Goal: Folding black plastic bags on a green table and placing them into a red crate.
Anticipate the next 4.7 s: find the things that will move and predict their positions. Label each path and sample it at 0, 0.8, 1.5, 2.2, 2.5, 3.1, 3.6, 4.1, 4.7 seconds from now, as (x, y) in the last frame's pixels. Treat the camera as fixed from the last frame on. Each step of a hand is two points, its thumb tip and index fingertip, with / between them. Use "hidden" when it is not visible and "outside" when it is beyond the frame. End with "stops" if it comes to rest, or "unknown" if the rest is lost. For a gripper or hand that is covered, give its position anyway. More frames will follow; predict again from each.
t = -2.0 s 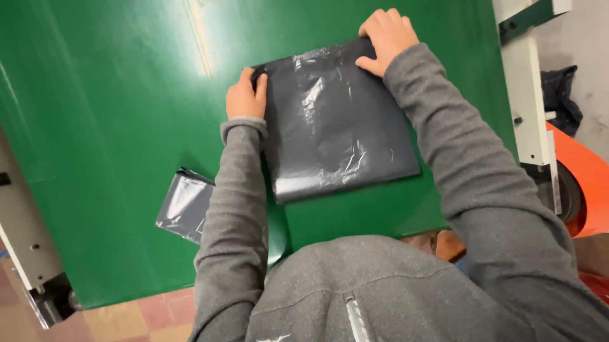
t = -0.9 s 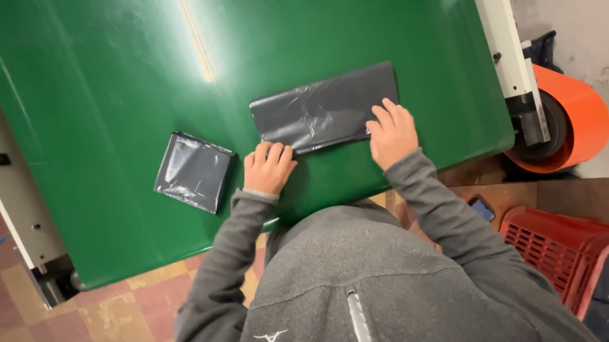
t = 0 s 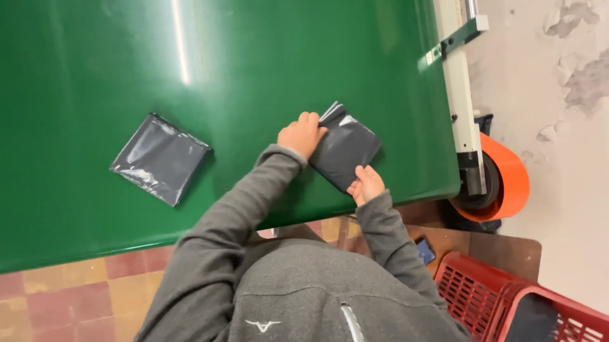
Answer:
black plastic bag: (344, 149) (210, 142) (251, 192) (483, 305) (452, 279) (480, 310) hidden hidden hidden
folded black plastic bag: (161, 159) (202, 175) (247, 193) hidden hidden hidden hidden hidden hidden
black plastic bag: hidden hidden hidden hidden hidden hidden (107, 64) (107, 64) (108, 217)
left hand: (327, 130)/(314, 123) (186, 131)/(169, 122) (245, 182)/(250, 170) (345, 284)/(361, 273) (343, 287)/(354, 273) (315, 298)/(319, 286) (273, 292)/(272, 278) (189, 289)/(180, 263) (74, 304)/(76, 293)
right hand: (358, 165)/(353, 161) (229, 155)/(241, 132) (258, 190)/(276, 162) (491, 331)/outside (455, 302)/(454, 308) (458, 294)/(471, 282) outside (217, 304)/(216, 284) (207, 295)/(202, 291)

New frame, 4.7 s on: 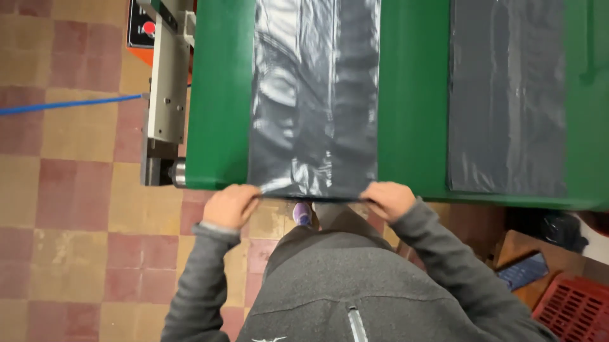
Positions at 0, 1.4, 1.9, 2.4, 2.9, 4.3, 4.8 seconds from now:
black plastic bag: (315, 100) (314, 67) (311, 99) (349, 129) (366, 116) (332, 143) (332, 143)
black plastic bag: (507, 97) (507, 97) (507, 97) (507, 97) (507, 97) (496, 108) (484, 99)
left hand: (254, 198)/(255, 188) (263, 35)/(286, 48) (257, 109)/(246, 84) (321, 157)/(319, 153) (347, 101)/(331, 101) (446, 72)/(443, 73) (437, 50)/(427, 44)
right hand: (369, 199)/(365, 194) (346, 31)/(349, 22) (349, 130)/(345, 124) (327, 173)/(319, 158) (375, 132)/(371, 134) (571, 69)/(573, 59) (524, 46)/(535, 22)

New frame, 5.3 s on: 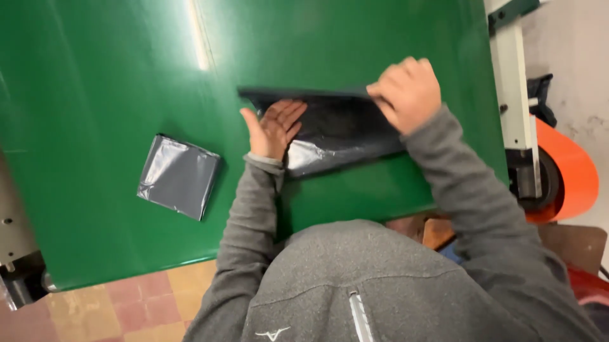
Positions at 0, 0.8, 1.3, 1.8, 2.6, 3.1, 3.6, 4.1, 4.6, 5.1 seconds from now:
black plastic bag: (179, 176) (179, 176) (179, 176) (179, 176) (205, 199) (409, 309) hidden hidden hidden hidden
black plastic bag: (338, 128) (344, 152) (336, 149) (259, 172) (210, 189) (388, 286) (536, 330) outside outside hidden
left hand: (252, 109)/(289, 98) (322, 205)/(318, 199) (316, 143)/(300, 138) (220, 189)/(204, 179) (196, 185)/(190, 168) (401, 306)/(420, 302) (396, 294)/(412, 284) (382, 307)/(393, 293) (344, 283)/(339, 274) (324, 293)/(309, 293)
right hand: (374, 96)/(372, 89) (331, 209)/(323, 194) (354, 169)/(355, 171) (276, 182)/(282, 161) (216, 213)/(231, 173) (427, 312)/(441, 298) outside outside outside (367, 303)/(370, 288)

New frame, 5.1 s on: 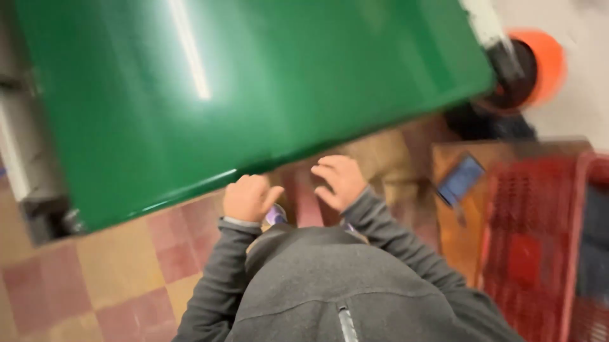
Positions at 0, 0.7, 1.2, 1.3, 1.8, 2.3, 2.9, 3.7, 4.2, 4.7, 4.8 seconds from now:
black plastic bag: hidden (228, 116) (220, 123) (216, 113) (218, 116) (215, 110) (230, 124) (276, 139) (285, 133) (229, 125) (229, 125)
black plastic bag: hidden (413, 71) (413, 71) (413, 71) (413, 71) (413, 71) (413, 71) (413, 71) (413, 71) (379, 38) (370, 25)
left hand: (278, 187)/(263, 189) (237, 210)/(220, 173) (190, 220)/(189, 211) (167, 176)/(166, 169) (143, 90)/(139, 93) (183, 92)/(186, 89) (162, 129)/(148, 110) (251, 136)/(254, 141) (269, 128)/(253, 117) (365, 154)/(374, 139) (363, 146)/(372, 132)
right hand: (320, 188)/(318, 169) (288, 196)/(282, 165) (307, 194)/(300, 185) (294, 154)/(289, 145) (233, 51)/(232, 43) (229, 61)/(229, 48) (260, 141)/(253, 136) (275, 180)/(263, 171) (321, 164)/(318, 154) (432, 139)/(434, 99) (451, 124)/(450, 94)

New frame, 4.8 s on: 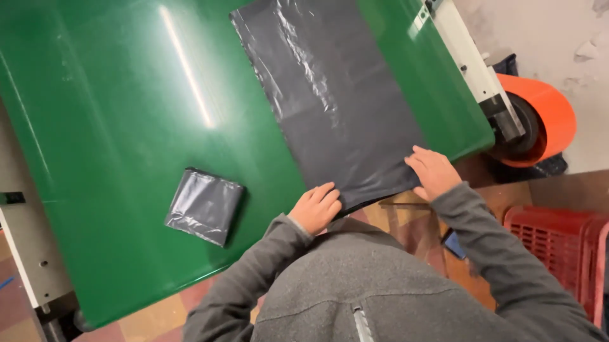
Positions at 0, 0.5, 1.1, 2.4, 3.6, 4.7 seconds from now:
black plastic bag: (205, 206) (205, 206) (205, 206) (205, 206) (205, 206) (253, 203)
black plastic bag: (328, 100) (320, 80) (314, 83) (330, 87) (341, 125) (255, 198)
left hand: (330, 216)/(337, 202) (241, 81)/(262, 82) (249, 63)/(235, 60) (304, 137)/(304, 134) (315, 145)/(304, 139) (248, 188)/(245, 176)
right hand: (416, 186)/(409, 160) (373, 38)/(373, 30) (322, 23)/(322, 0) (339, 130)/(325, 112) (350, 143)/(354, 119) (259, 202)/(265, 164)

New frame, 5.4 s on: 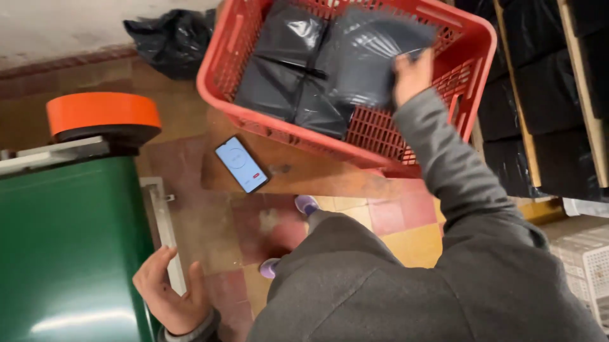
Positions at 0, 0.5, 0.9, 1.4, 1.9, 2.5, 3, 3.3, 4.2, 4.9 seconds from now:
black plastic bag: (378, 59) (408, 60) (421, 79) hidden hidden hidden hidden hidden hidden hidden
left hand: (197, 256)/(169, 251) (225, 263)/(206, 259) (249, 266)/(233, 262) outside outside outside outside outside outside outside
right hand: (399, 57)/(406, 41) (421, 52)/(428, 43) (390, 45)/(390, 26) outside outside outside outside outside outside outside

